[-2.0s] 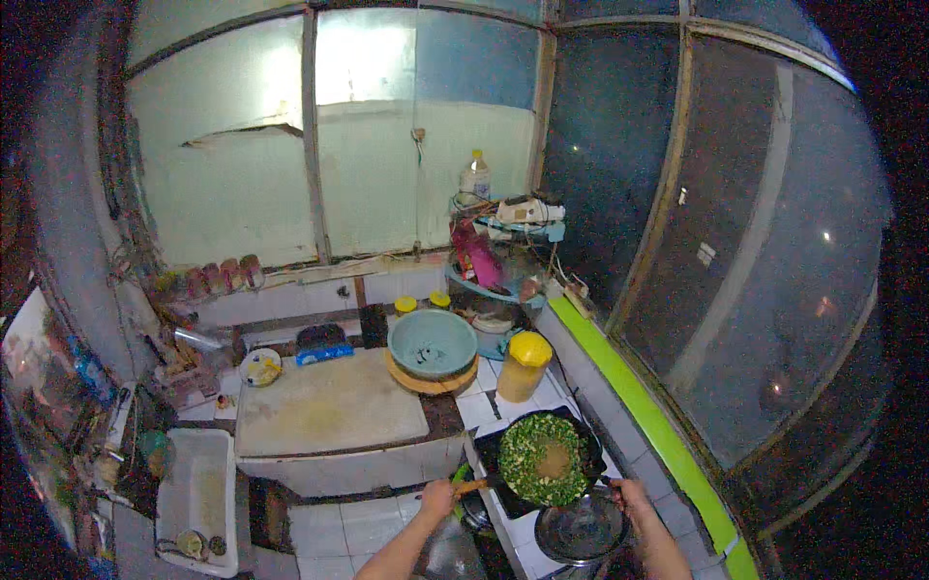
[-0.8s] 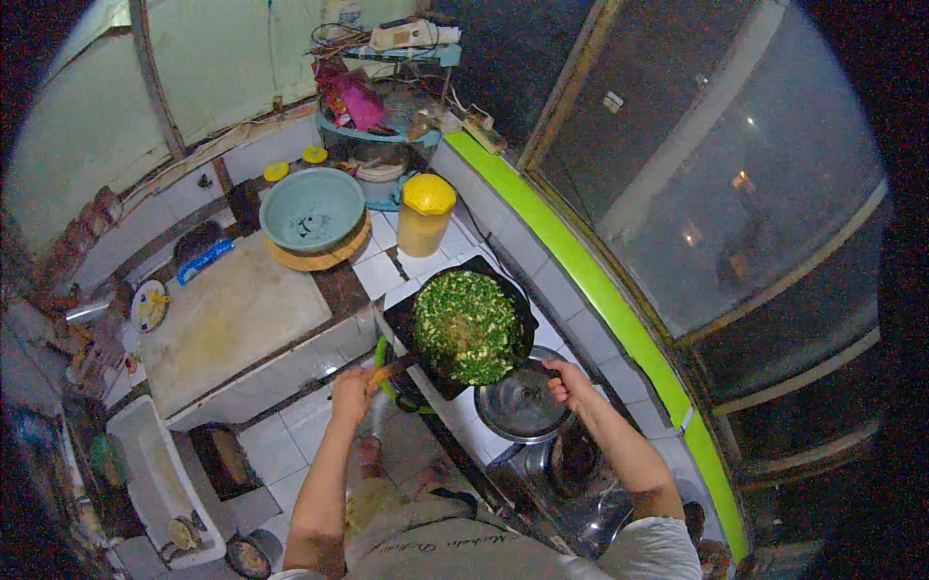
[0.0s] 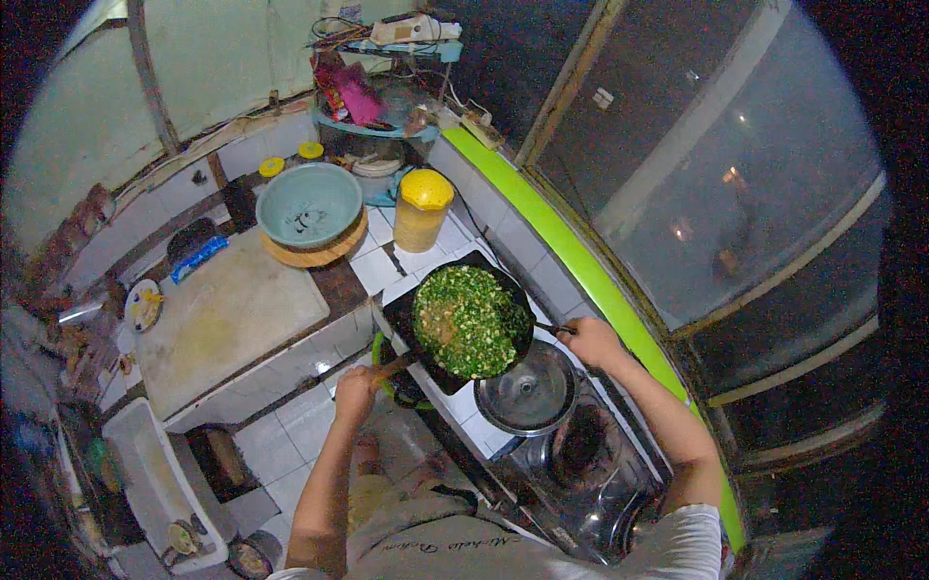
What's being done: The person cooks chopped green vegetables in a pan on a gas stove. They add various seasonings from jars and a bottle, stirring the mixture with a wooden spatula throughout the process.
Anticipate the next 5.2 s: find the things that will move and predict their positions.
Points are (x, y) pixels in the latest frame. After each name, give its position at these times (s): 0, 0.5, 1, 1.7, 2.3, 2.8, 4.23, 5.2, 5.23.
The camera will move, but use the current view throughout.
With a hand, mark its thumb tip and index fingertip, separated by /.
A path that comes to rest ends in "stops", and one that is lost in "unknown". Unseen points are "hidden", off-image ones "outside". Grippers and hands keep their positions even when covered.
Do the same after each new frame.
dark-handled spatula: (536, 325) (510, 368) (532, 349) (537, 328) (529, 325) (534, 316) (467, 307) (479, 313) (481, 316)
left hand: (377, 382)/(380, 372) (380, 377)/(387, 368) (371, 378)/(378, 369) (360, 364)/(365, 348) (359, 358)/(367, 341) (358, 359)/(365, 346) (363, 355)/(371, 345) (364, 363)/(368, 359) (364, 364)/(369, 360)
right hand: (559, 337)/(566, 333) (534, 365)/(521, 375) (554, 359)/(552, 362) (553, 353)/(557, 337) (546, 333)/(545, 335) (564, 342)/(562, 326) (513, 323)/(489, 309) (529, 333)/(504, 314) (533, 338)/(507, 318)

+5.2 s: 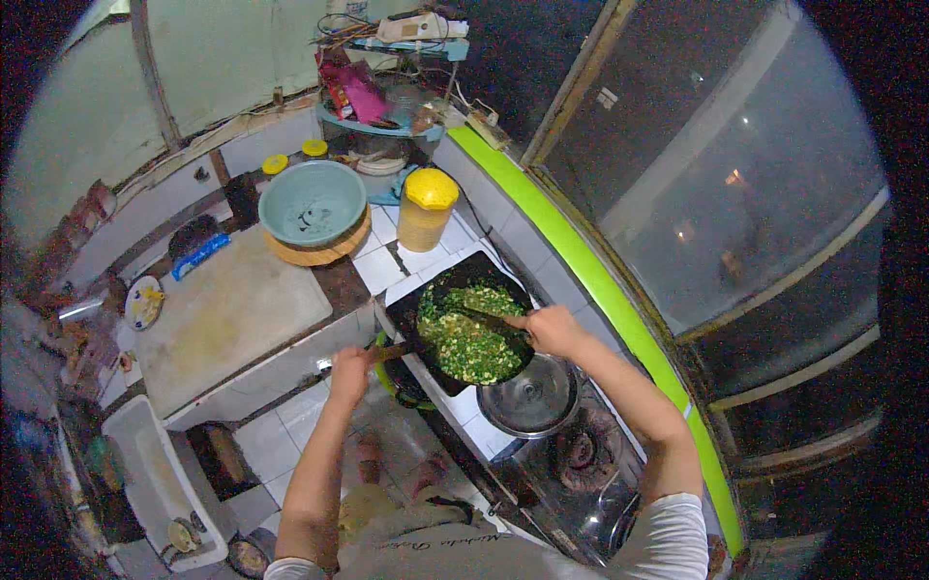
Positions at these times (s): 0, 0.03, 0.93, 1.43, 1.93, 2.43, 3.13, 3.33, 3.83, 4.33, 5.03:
dark-handled spatula: (483, 315) (485, 317) (517, 344) (506, 332) (540, 320) (538, 326) (532, 343) (538, 336) (548, 320) (526, 350) (535, 328)
right hand: (533, 335)/(509, 316) (537, 340)/(511, 320) (554, 380)/(537, 351) (526, 374)/(527, 346) (549, 345)/(551, 325) (559, 354)/(556, 331) (547, 346)/(550, 353) (557, 347)/(554, 344) (562, 342)/(569, 335) (552, 350)/(558, 359) (554, 353)/(558, 342)

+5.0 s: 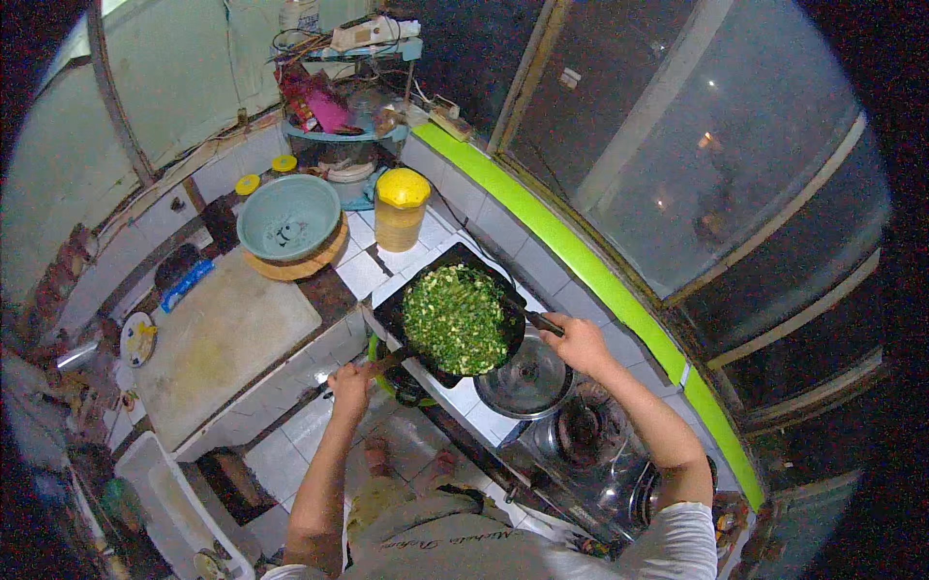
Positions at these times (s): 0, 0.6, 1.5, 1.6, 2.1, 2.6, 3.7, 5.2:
dark-handled spatula: (521, 310) (531, 322) (527, 333) (528, 328) (529, 320) (530, 320) (512, 349) (509, 343)
left hand: (366, 382)/(370, 364) (366, 381)/(371, 369) (372, 387)/(378, 374) (373, 386)/(377, 373) (378, 387)/(377, 382) (413, 415)/(418, 397) (402, 411)/(409, 397) (356, 387)/(355, 369)
right hand: (543, 333)/(546, 321) (542, 315)/(552, 317) (545, 345)/(543, 348) (546, 344)/(545, 336) (555, 345)/(557, 330) (546, 314)/(558, 311) (536, 353)/(531, 357) (549, 379)/(539, 356)

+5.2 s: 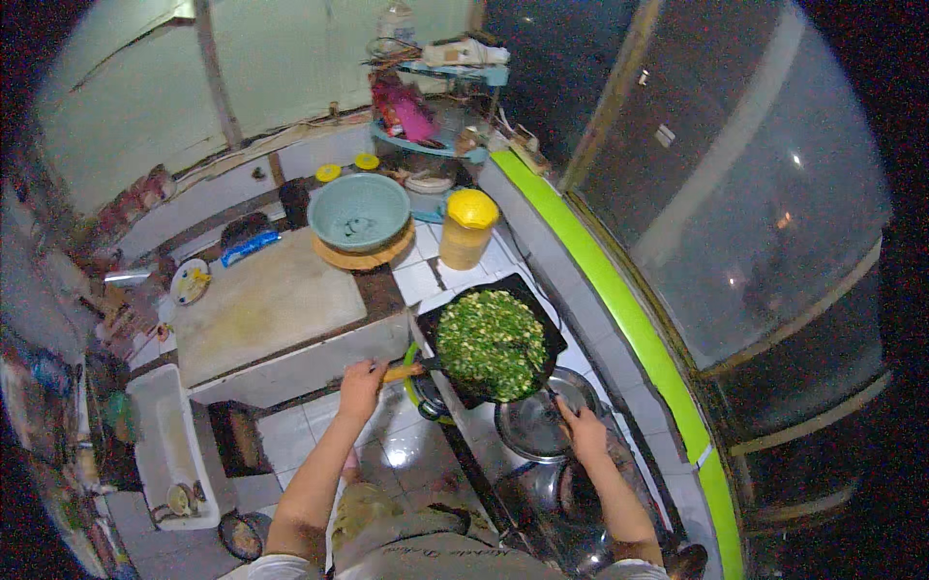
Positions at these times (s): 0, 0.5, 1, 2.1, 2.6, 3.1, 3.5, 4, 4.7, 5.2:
seasoning jar with pink flip lid: (145, 191) (145, 191) (145, 191) (142, 200) (157, 233) (228, 266) (353, 310) (457, 345) (427, 323) (418, 323)
small white seasoning spoon: hidden hidden hidden hidden hidden (219, 271) hidden hidden (528, 322) (511, 333)
left hand: (380, 380)/(385, 363) (237, 334)/(231, 312) (156, 228)/(149, 222) (131, 208)/(138, 216) (142, 245)/(152, 249) (210, 281)/(217, 290) (320, 319)/(318, 326) (424, 345)/(418, 350) (398, 332)/(400, 344) (387, 334)/(387, 344)
right hand: (570, 426)/(565, 399) (391, 326)/(404, 313) (206, 223)/(207, 207) (166, 214)/(165, 205) (169, 216)/(169, 203) (223, 280)/(229, 270) (356, 341)/(370, 333) (486, 359)/(483, 362) (552, 328)/(544, 338) (534, 339)/(531, 344)

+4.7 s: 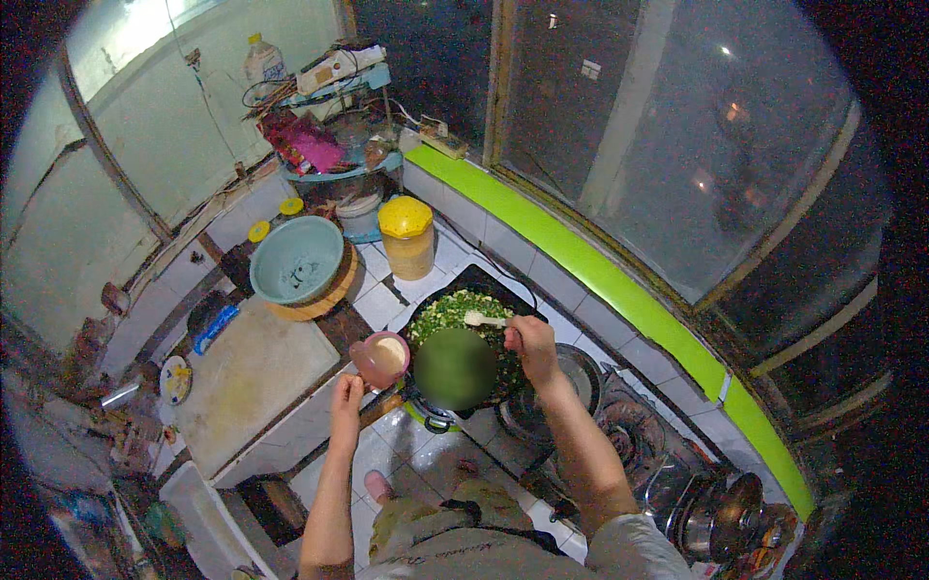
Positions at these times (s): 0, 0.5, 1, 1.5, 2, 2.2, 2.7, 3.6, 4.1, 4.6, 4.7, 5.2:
seasoning jar with pink flip lid: (382, 360) (373, 363) (378, 364) (387, 365) (388, 368) (399, 369) (444, 352) (402, 357) (365, 372) (291, 418) (255, 440) (170, 536)
small white seasoning spoon: (486, 320) (476, 334) (518, 321) (470, 299) (500, 347) (509, 336) (510, 327) (513, 312) (461, 330) (316, 401) (284, 419) (173, 501)
left hand: (359, 377)/(365, 387) (348, 383)/(353, 392) (351, 384)/(357, 393) (359, 383)/(364, 392) (360, 385)/(366, 394) (371, 384)/(377, 393) (411, 361)/(411, 372) (372, 372)/(382, 379) (340, 388)/(352, 394) (284, 429)/(297, 432) (255, 448)/(268, 449) (176, 534)/(189, 532)
right hand: (513, 318)/(509, 331) (501, 332)/(500, 338) (539, 318)/(539, 325) (490, 296)/(489, 300) (514, 342)/(518, 346) (522, 343)/(527, 342) (457, 362)/(462, 361) (522, 309)/(527, 310) (483, 336)/(487, 338) (316, 397)/(323, 395) (284, 414)/(289, 411) (169, 485)/(171, 487)

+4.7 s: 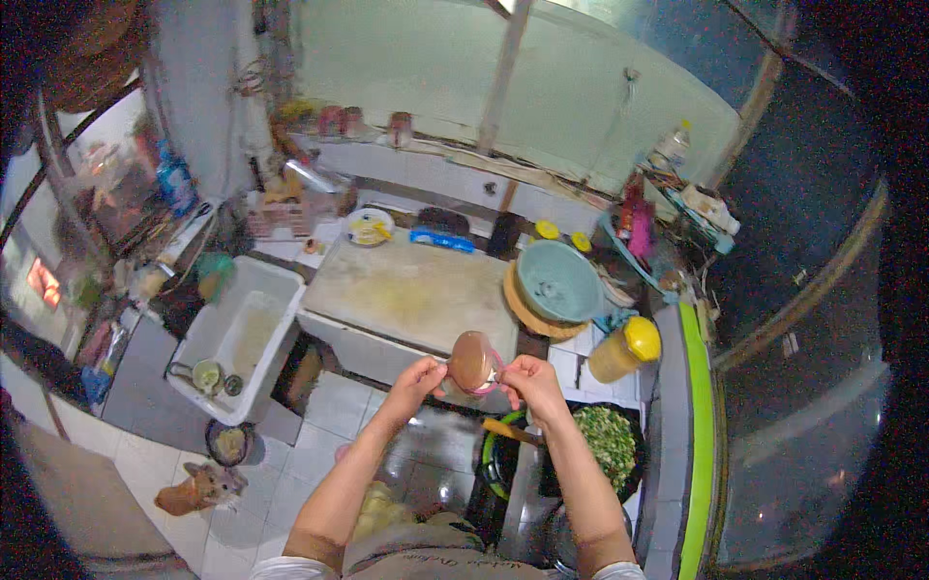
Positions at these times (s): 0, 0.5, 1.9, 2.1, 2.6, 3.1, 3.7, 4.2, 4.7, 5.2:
seasoning jar with pink flip lid: (473, 368) (298, 326) (113, 327) (136, 316) (368, 291) (591, 399) (583, 397) (574, 400) (458, 228) (371, 131)
small white seasoning spoon: (493, 377) (314, 307) (108, 297) (143, 300) (400, 301) (630, 421) (633, 473) (617, 413) hidden hidden
left hand: (443, 366)/(446, 376) (266, 321)/(279, 333) (88, 305)/(94, 318) (109, 295)/(119, 310) (335, 274)/(327, 294) (573, 374)/(573, 381) (567, 375)/(559, 383) (558, 375)/(557, 382) (423, 218)/(430, 230) (358, 140)/(357, 144)
right hand: (500, 374)/(504, 376) (336, 298)/(335, 302) (116, 272)/(120, 271) (149, 295)/(157, 289) (419, 297)/(421, 301) (653, 440)/(649, 441) (647, 493)/(644, 494) (640, 435)/(637, 438) (500, 249)/(508, 251) (415, 203)/(417, 204)

